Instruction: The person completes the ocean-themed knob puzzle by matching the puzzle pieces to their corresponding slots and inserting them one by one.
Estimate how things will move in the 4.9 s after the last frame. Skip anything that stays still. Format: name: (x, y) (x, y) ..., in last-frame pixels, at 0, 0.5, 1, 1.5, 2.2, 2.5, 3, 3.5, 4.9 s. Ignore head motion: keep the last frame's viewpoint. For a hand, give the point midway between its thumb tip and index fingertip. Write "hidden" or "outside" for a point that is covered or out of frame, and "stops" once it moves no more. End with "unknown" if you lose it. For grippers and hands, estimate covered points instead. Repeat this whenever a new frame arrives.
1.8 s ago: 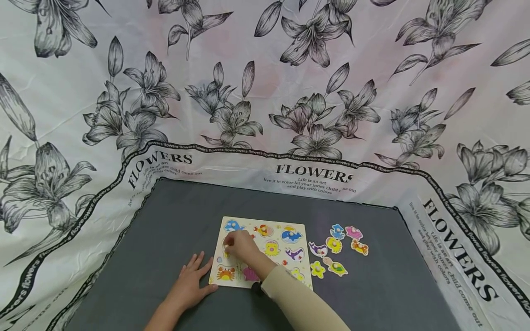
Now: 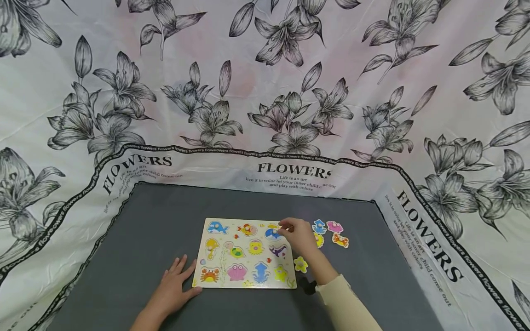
green turtle puzzle piece: (317, 261) (317, 261) (317, 261) (315, 260) (313, 254) (309, 249) (283, 239) (267, 238) (233, 248)
right hand: (283, 227) (306, 236) (318, 251) (320, 258) (317, 252) (307, 245) (283, 238) (266, 236) (236, 248)

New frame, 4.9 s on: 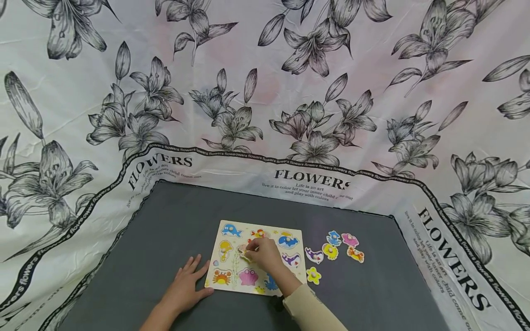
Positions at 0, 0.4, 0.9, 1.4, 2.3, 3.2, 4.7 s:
round yellow fish puzzle piece: (330, 251) (330, 251) (330, 251) (330, 251) hidden (328, 250) (307, 241)
right hand: (250, 252) (248, 253) (254, 244) (268, 236) (312, 236) (331, 247) (309, 239)

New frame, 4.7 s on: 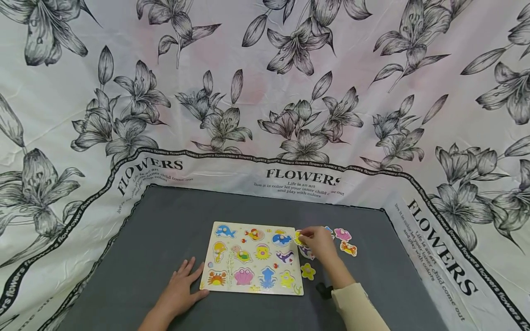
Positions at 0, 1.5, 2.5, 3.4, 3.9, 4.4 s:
round yellow fish puzzle piece: (300, 238) (261, 252) stops
right hand: (302, 236) (265, 249) (270, 238) (300, 238) (310, 246) (311, 252)

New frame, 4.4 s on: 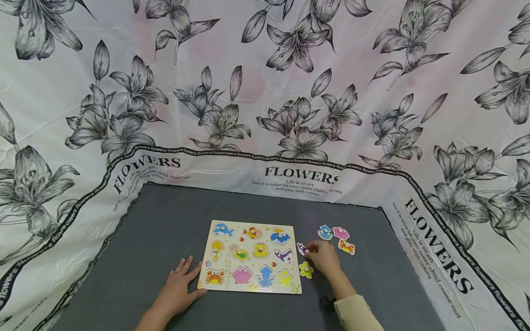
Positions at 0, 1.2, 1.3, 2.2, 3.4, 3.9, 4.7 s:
purple and white whale puzzle piece: (305, 250) (292, 247) (290, 248) (281, 254) stops
right hand: (309, 250) (296, 248) (294, 249) (286, 255) (297, 240) (320, 232) (345, 236)

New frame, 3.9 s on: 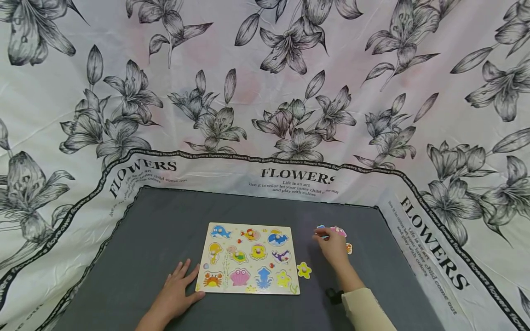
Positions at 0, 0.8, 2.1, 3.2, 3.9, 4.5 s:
orange crab puzzle piece: (349, 248) (349, 248) (337, 242) (306, 235) (268, 237) (242, 246)
right hand: (317, 233) (342, 236) (342, 241) (308, 233) (270, 236) (245, 245)

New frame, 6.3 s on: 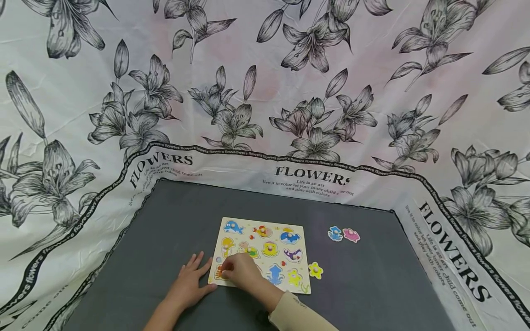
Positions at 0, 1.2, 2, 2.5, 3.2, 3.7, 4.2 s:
pink octopus puzzle piece: (351, 235) (351, 235) (351, 235) (351, 234) (352, 232) (332, 232) (309, 235)
right hand: (227, 272) (284, 229) (348, 219) (355, 229) (355, 229) (333, 226) (308, 230)

